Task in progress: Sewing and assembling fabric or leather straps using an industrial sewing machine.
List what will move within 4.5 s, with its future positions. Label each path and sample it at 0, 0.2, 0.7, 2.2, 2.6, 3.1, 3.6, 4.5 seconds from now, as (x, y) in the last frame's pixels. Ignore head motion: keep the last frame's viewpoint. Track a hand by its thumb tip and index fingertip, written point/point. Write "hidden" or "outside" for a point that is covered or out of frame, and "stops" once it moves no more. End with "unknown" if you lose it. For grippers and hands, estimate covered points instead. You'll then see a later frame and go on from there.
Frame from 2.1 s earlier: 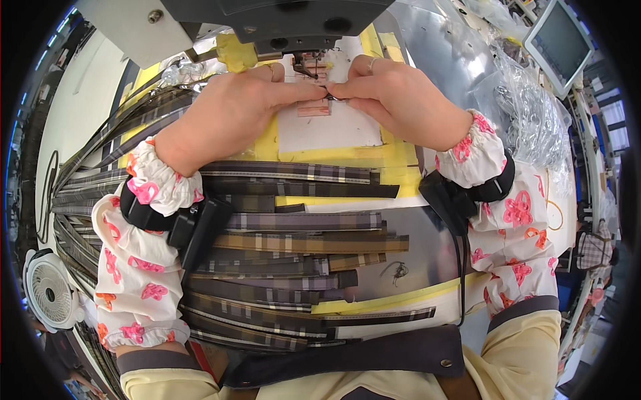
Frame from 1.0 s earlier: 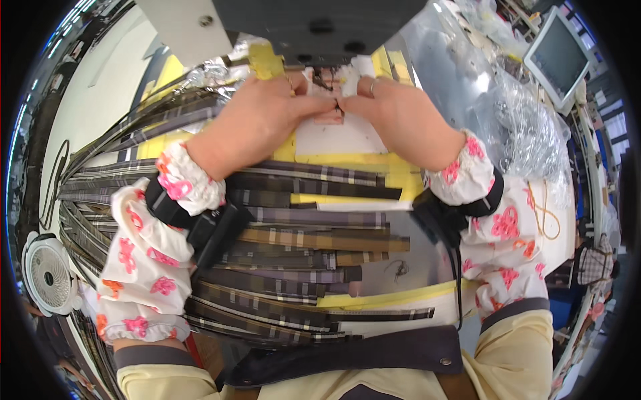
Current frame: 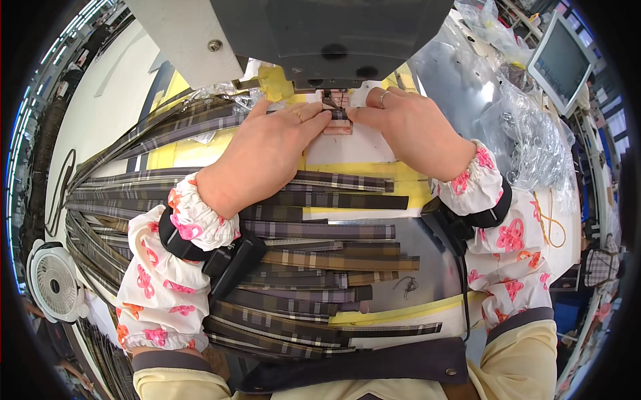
dark plaid fabric strap: (195, 129) (192, 128) (192, 126) (188, 128) (185, 127) (191, 127) (189, 131) (180, 134)
left hand: (293, 137)/(323, 114) (288, 136)/(320, 112) (292, 130)/(323, 109) (302, 135)/(321, 113) (306, 129)/(324, 110) (310, 130)/(322, 114) (312, 129)/(321, 117) (300, 127)/(323, 107)

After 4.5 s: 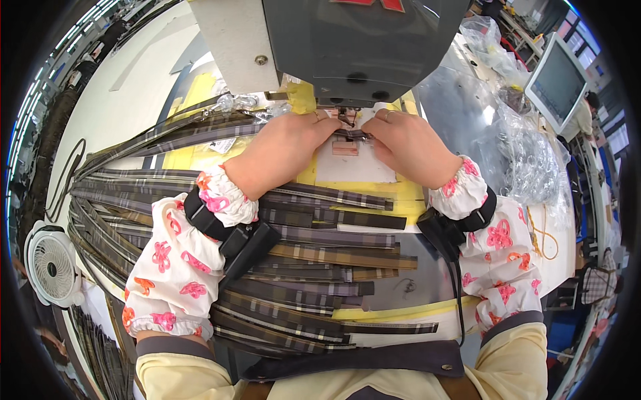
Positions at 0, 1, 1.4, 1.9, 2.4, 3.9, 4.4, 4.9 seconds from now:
dark plaid fabric strap: (205, 136) (216, 140) (225, 140) (221, 139) (226, 136) (218, 135) (215, 134) (212, 133)
left hand: (316, 140)/(337, 125) (323, 142)/(338, 133) (323, 149)/(345, 139) (318, 149)/(341, 136) (311, 152)/(329, 140) (314, 145)/(339, 136) stops

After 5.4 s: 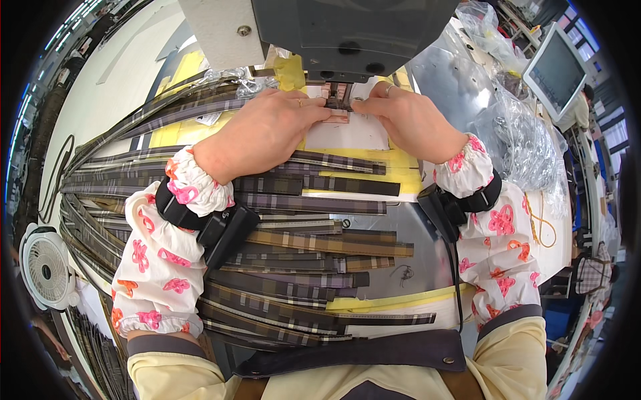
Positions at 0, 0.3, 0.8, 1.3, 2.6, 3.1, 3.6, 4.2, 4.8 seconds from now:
dark plaid fabric strap: (195, 111) (199, 111) (196, 113) (193, 113) (194, 112) (173, 119) stops
dark plaid fabric strap: (306, 158) (306, 158) (306, 158) (306, 158) (306, 158) (336, 169) (176, 145) (180, 151) (191, 154)
silver metal swivel clasp: (358, 103) (356, 106) (358, 108) (356, 108) (248, 106) stops
silver metal swivel clasp: hidden hidden hidden hidden hidden hidden hidden (380, 118) (357, 137)
left hand: (305, 125)/(330, 113) (306, 128)/(328, 116) (310, 129)/(329, 119) (310, 127)/(330, 118) (181, 107)/(193, 78) (307, 171)/(313, 150) (337, 146)/(345, 135) (334, 120)/(332, 117) (342, 140)/(355, 112)
right hand: (383, 119)/(357, 105) (384, 116)/(361, 108) (386, 119)/(362, 111) (381, 119)/(359, 111) (362, 182)/(362, 161) (482, 137)/(481, 137) (496, 132)/(496, 130) (391, 126)/(398, 119) (358, 148)/(368, 143)

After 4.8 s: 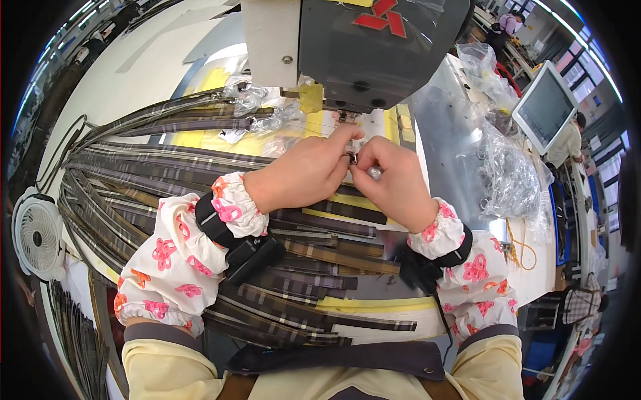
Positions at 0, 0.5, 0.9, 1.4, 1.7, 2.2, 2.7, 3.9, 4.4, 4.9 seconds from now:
dark plaid fabric strap: (215, 154) (185, 155) (212, 145) (219, 131) (222, 131) (225, 133) (220, 129) (223, 134) (222, 137) (223, 128)
silver metal swivel clasp: (356, 160) (351, 163) (355, 147) (369, 139) (370, 141) (364, 145) (361, 143) (359, 145) stops
left hand: (343, 162)/(356, 139) (343, 173)/(350, 166) (343, 151)/(347, 134) (313, 137)/(331, 138) (310, 138)/(335, 136) (328, 142)/(355, 138) (321, 139)/(349, 134) (325, 139)/(341, 133) (318, 138)/(344, 134) (317, 139)/(345, 139)
right hand: (356, 170)/(364, 167) (364, 166)/(370, 162) (349, 155)/(348, 142) (367, 146)/(372, 136) (367, 146)/(369, 140) (369, 152)/(372, 138) (367, 151)/(365, 136) (377, 150)/(359, 139) stops

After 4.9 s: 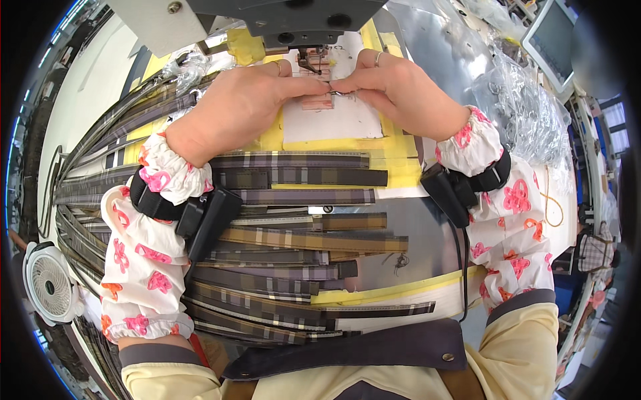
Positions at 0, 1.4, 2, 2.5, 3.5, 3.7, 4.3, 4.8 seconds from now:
dark plaid fabric strap: (165, 114) (154, 117) (158, 106) (156, 104) (161, 111) (165, 109) (117, 130) (119, 124)
silver metal swivel clasp: (338, 92) (338, 88) (335, 80) (332, 75) (345, 79) (350, 85) (330, 87) (322, 84)
left hand: (280, 92)/(317, 85) (280, 102)/(301, 87) (269, 99)/(299, 80) (264, 95)/(297, 76) (290, 102)/(307, 95) (295, 101)/(315, 89) (276, 112)/(302, 94) (274, 105)/(293, 87)
right hand: (365, 92)/(337, 84) (367, 100)/(343, 91) (369, 91)/(340, 80) (367, 89)/(337, 76) (379, 91)/(349, 83) (382, 97)/(352, 87) (355, 99)/(334, 91) (349, 97)/(326, 84)

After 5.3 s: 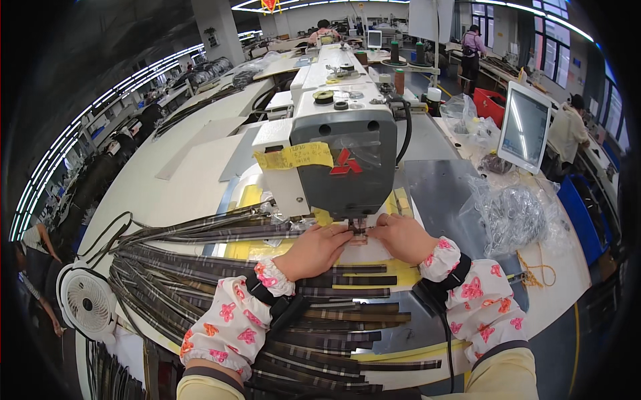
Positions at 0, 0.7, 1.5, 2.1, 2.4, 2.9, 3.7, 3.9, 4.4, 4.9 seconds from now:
dark plaid fabric strap: (210, 236) (244, 233) (264, 239) (262, 233) stops
silver metal swivel clasp: (368, 231) (366, 228) (357, 264) (370, 232) (370, 233) (371, 227) stops
left hand: (343, 248)/(351, 234) (336, 243)/(348, 231) (342, 255)/(359, 239) (333, 237)/(347, 229) (330, 242)/(349, 233) (332, 243)/(348, 232) stops
right hand: (385, 240)/(370, 233) (383, 234)/(371, 229) (372, 267)/(365, 261) (379, 231)/(373, 229) (380, 234)/(374, 232) (383, 233)/(373, 230) (388, 228)/(372, 224) stops

